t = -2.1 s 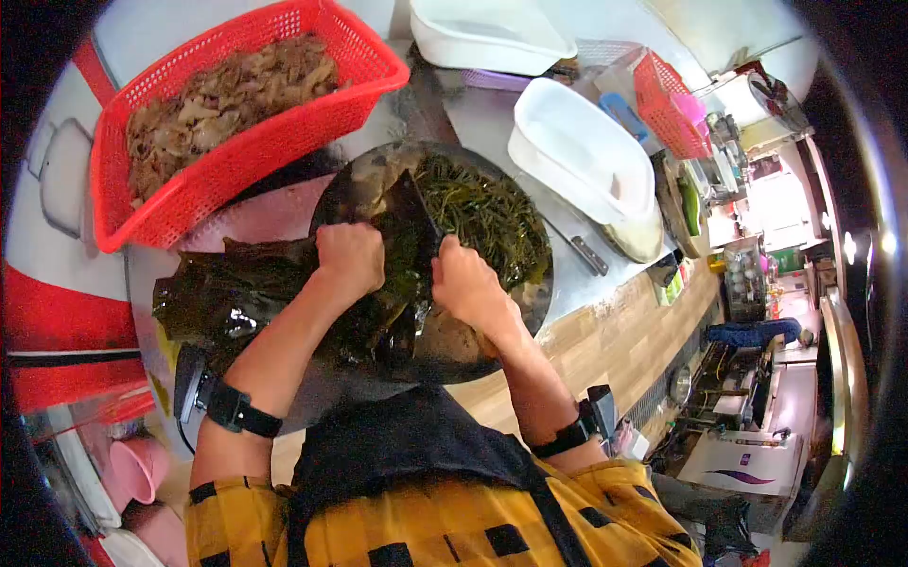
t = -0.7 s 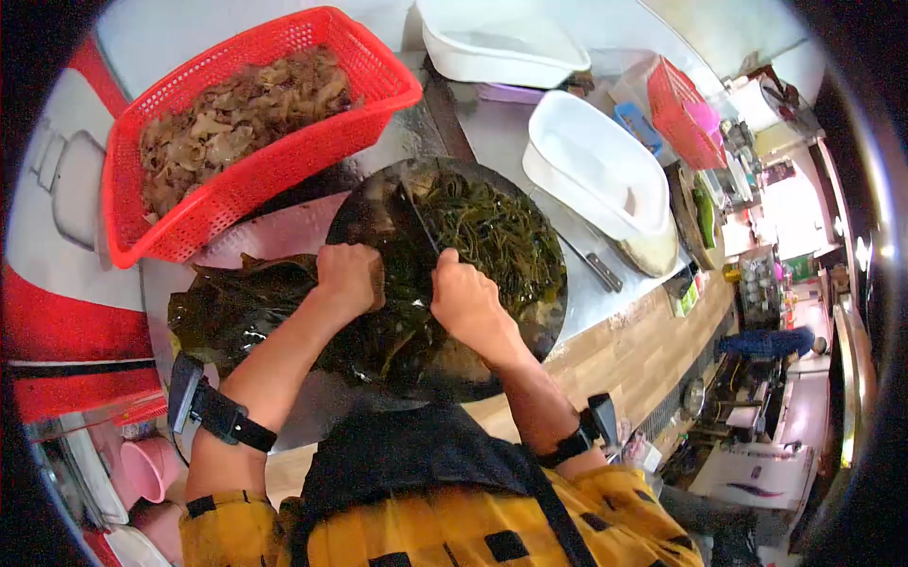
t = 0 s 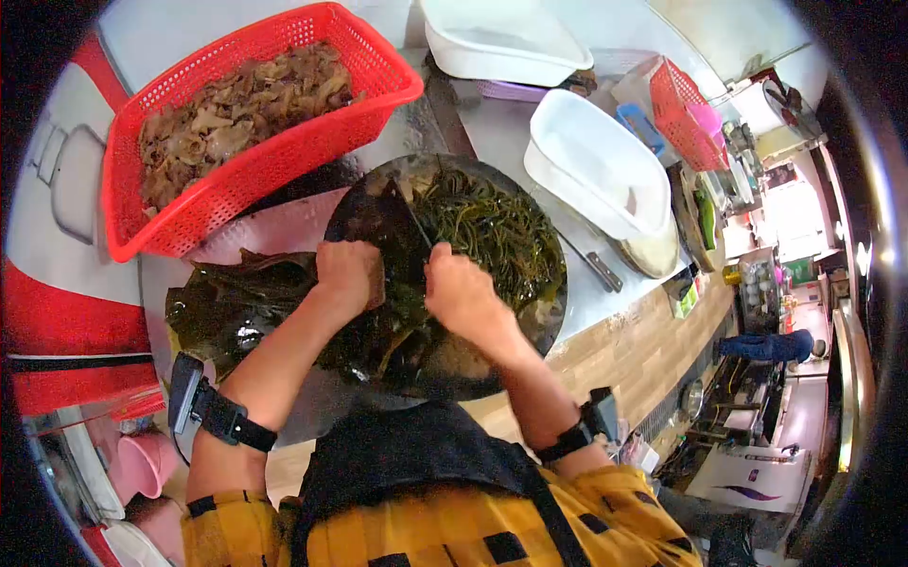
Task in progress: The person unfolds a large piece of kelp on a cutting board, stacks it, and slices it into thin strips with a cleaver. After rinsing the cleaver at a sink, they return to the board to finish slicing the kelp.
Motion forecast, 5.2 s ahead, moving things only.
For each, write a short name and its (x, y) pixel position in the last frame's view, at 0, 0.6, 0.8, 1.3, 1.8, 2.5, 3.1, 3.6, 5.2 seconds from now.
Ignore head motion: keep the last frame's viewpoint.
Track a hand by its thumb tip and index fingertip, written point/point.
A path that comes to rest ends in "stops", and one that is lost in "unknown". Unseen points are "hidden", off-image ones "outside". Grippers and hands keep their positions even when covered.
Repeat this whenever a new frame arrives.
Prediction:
cleaver with yellow wooden handle: (410, 224) (412, 230) (411, 224) (483, 223) (497, 237) (534, 289) (521, 283) (452, 253) hidden
stack of dark green kelp sheets: (295, 312) (297, 311) (291, 313) (325, 306) (318, 317) (346, 314) (318, 311) (306, 312) hidden
left hand: (368, 274)/(367, 269) (364, 283)/(361, 280) (361, 277)/(356, 276) (375, 265)/(367, 251) (396, 275)/(394, 250) (441, 329)/(454, 247) (387, 292)/(386, 254) (389, 284)/(386, 263) unknown
right hand: (440, 277)/(444, 261) (436, 275)/(442, 265) (444, 277)/(450, 261) (493, 266)/(502, 271) (510, 283)/(521, 283) (540, 325)/(543, 320) (528, 327)/(535, 326) (472, 300)/(485, 297) unknown

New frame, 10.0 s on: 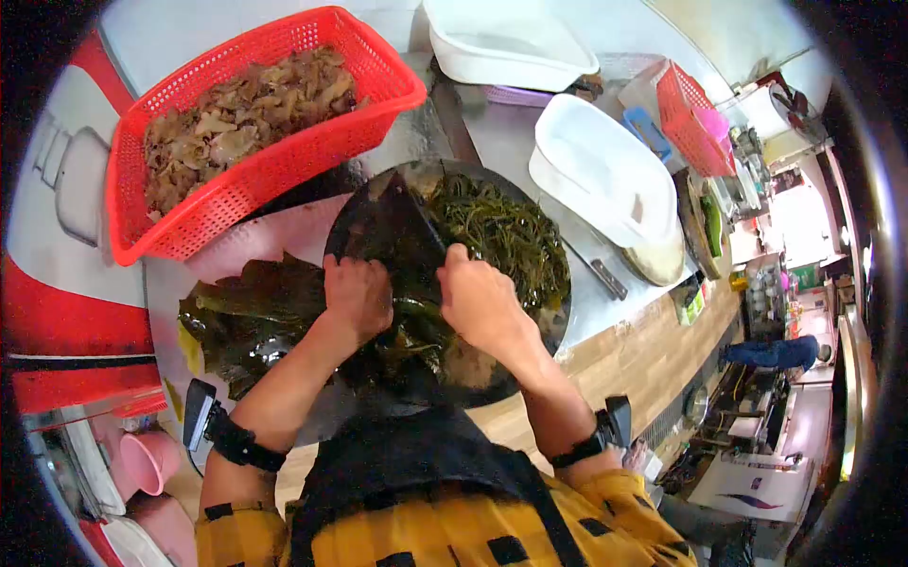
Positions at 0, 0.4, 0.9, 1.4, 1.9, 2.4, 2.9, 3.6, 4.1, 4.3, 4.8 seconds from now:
cleaver with yellow wooden handle: (418, 224) (428, 237) (466, 287) (475, 275) (459, 290) (475, 286) (491, 297) (545, 236) (572, 211) (571, 205) (564, 217)
stack of dark green kelp sheets: (301, 320) (311, 324) (313, 328) (308, 327) (306, 328) (308, 330) (309, 333) (353, 339) (343, 333) (330, 329) (308, 330)
left hand: (373, 291)/(369, 278) (374, 318)/(369, 267) (355, 310)/(351, 282) (352, 305)/(354, 287) (352, 305)/(353, 291) (354, 308)/(354, 293) (367, 320)/(356, 269) (406, 333)/(410, 250) (380, 339)/(397, 253) (374, 322)/(380, 251) (368, 300)/(369, 274)
right hand: (446, 276)/(459, 271) (451, 276)/(462, 274) (482, 336)/(498, 332) (487, 334)/(503, 330) (479, 350)/(493, 347) (493, 346)/(509, 341) (511, 337)/(522, 334) (553, 259)/(554, 268) (576, 221)/(577, 225) (578, 216)/(578, 218) (573, 227)/(574, 237)

